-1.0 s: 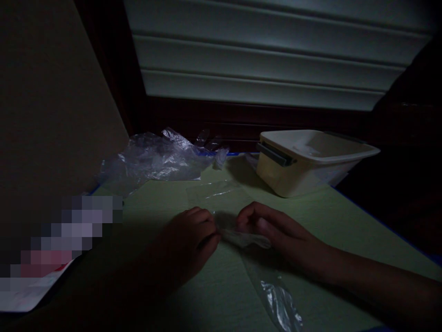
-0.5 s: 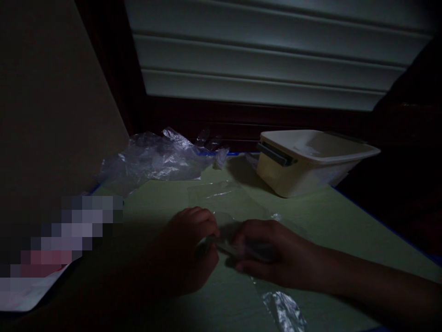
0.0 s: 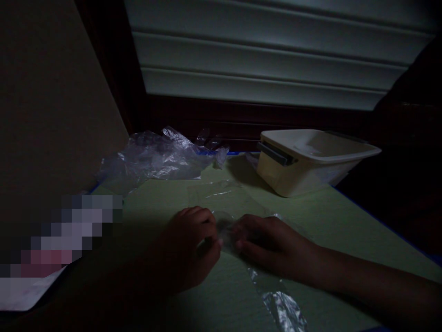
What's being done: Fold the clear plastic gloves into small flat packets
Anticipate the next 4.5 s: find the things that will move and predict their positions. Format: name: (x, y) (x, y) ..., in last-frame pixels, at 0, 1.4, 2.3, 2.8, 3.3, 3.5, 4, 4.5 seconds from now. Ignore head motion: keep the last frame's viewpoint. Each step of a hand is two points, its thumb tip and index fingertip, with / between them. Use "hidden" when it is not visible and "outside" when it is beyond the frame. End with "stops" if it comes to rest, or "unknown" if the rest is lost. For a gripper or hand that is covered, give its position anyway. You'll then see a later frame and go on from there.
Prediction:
left hand: (217, 238)/(213, 250) (209, 238)/(213, 245) (215, 253)/(225, 257) (223, 253)/(218, 262) (220, 250)/(218, 258) (229, 259)/(220, 263) (235, 263)/(214, 266) (228, 259)/(222, 266)
right hand: (237, 245)/(238, 250) (245, 239)/(232, 235) (249, 270)/(247, 282) (249, 273)/(251, 283) (253, 284)/(236, 258) (244, 267)/(242, 271) (241, 240)/(239, 224) (240, 232)/(235, 209)

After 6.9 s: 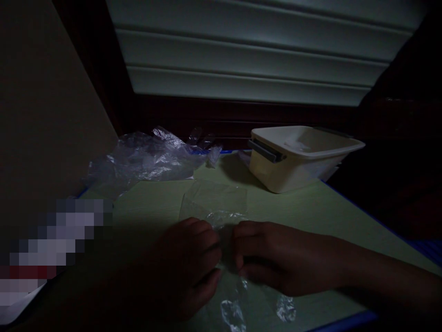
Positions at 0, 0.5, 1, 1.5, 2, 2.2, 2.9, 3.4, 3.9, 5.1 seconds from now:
left hand: (217, 267)/(219, 269) (214, 251)/(209, 266) (211, 247)/(210, 260) (220, 275)/(204, 270) (225, 296)/(212, 282) (222, 289)/(217, 277) (223, 271)/(222, 262) (221, 265)/(224, 257) (226, 277)/(221, 271) (231, 276)/(219, 274)
right hand: (246, 270)/(240, 284) (256, 270)/(233, 268) (239, 270)/(227, 254) (242, 267)/(239, 274) (230, 254)/(229, 266) (230, 247)/(232, 250) (232, 242)/(238, 251) (234, 242)/(237, 248) (234, 240)/(234, 242) (233, 229)/(235, 234)

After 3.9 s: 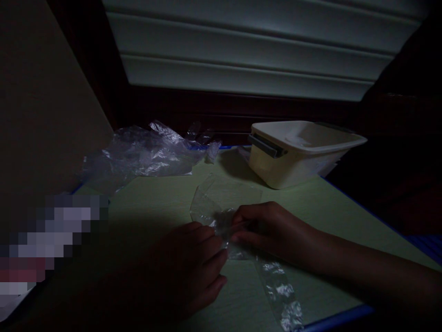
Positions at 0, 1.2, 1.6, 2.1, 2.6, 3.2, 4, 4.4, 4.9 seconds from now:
left hand: (225, 273)/(220, 267) (229, 273)/(217, 270) (230, 271)/(217, 272) (233, 276)/(222, 267) (226, 260)/(217, 266) (225, 273)/(213, 273) (228, 274)/(214, 270) outside/(221, 267) (216, 261)/(213, 269)
right hand: (232, 237)/(233, 239) (231, 226)/(234, 230) (243, 214)/(243, 219) (245, 217)/(240, 226) (248, 225)/(236, 229) (254, 274)/(242, 271) (248, 261)/(247, 269) (242, 256)/(249, 263) (243, 281)/(237, 256)

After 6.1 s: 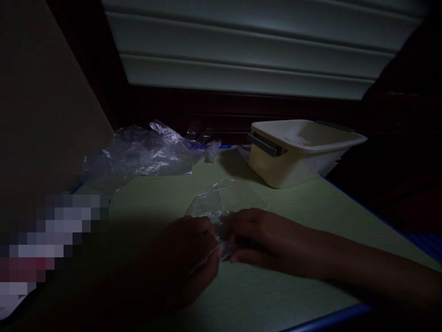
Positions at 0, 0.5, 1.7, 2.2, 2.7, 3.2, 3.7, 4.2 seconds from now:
clear plastic glove: (222, 223) (221, 222) (220, 223) (219, 224) (220, 224) (223, 225) (220, 235) (223, 232)
left hand: (212, 248)/(214, 259) (207, 236)/(221, 222) (220, 244)/(210, 251) (217, 243)/(208, 246) (220, 251)/(209, 243) (213, 257)/(207, 248) (199, 215)/(201, 222) (200, 222)/(197, 230)
right hand: (230, 261)/(233, 257) (231, 246)/(231, 241) (231, 250)/(228, 254) (236, 254)/(226, 254) (231, 243)/(230, 245) (244, 228)/(245, 230) (233, 226)/(223, 220) (237, 216)/(243, 220)

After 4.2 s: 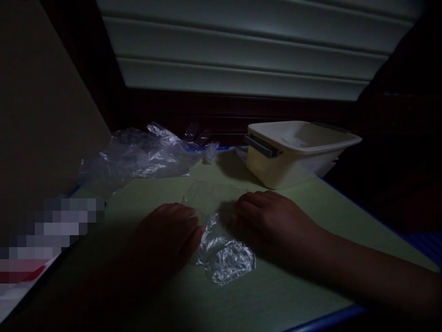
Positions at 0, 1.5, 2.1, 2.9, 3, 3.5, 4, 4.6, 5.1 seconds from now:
clear plastic glove: (221, 234) (216, 236) (216, 237) (220, 236) (221, 236) (221, 231) (217, 227) (218, 228) (214, 226)
left hand: (198, 224)/(194, 232) (208, 246)/(206, 234) (208, 246)/(206, 239) (191, 211)/(192, 214) (191, 210)/(192, 210) (189, 194)/(178, 183) unknown
right hand: (235, 217)/(240, 221) (233, 241)/(239, 231) (231, 248)/(237, 247) (231, 197)/(231, 197) (233, 196)/(233, 199) (242, 183)/(241, 187) (235, 181)/(238, 176) (233, 192)/(233, 184) (233, 187)/(233, 183)

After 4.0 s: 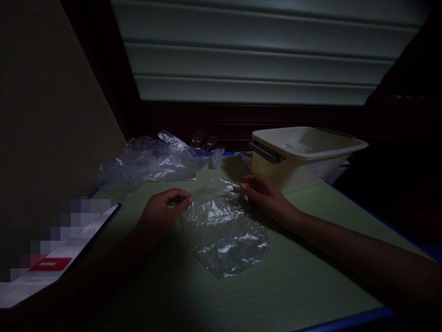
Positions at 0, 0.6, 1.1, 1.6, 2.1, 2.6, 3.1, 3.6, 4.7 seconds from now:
clear plastic glove: (222, 229) (222, 230) (219, 228) (225, 230) (228, 233) stops
right hand: (239, 185)/(242, 181) (237, 196)/(238, 188) (237, 191)/(238, 187) (237, 195)/(244, 194) (236, 199)/(241, 201) (246, 199)/(240, 201) (249, 199)/(240, 201) (257, 202)/(246, 203) unknown

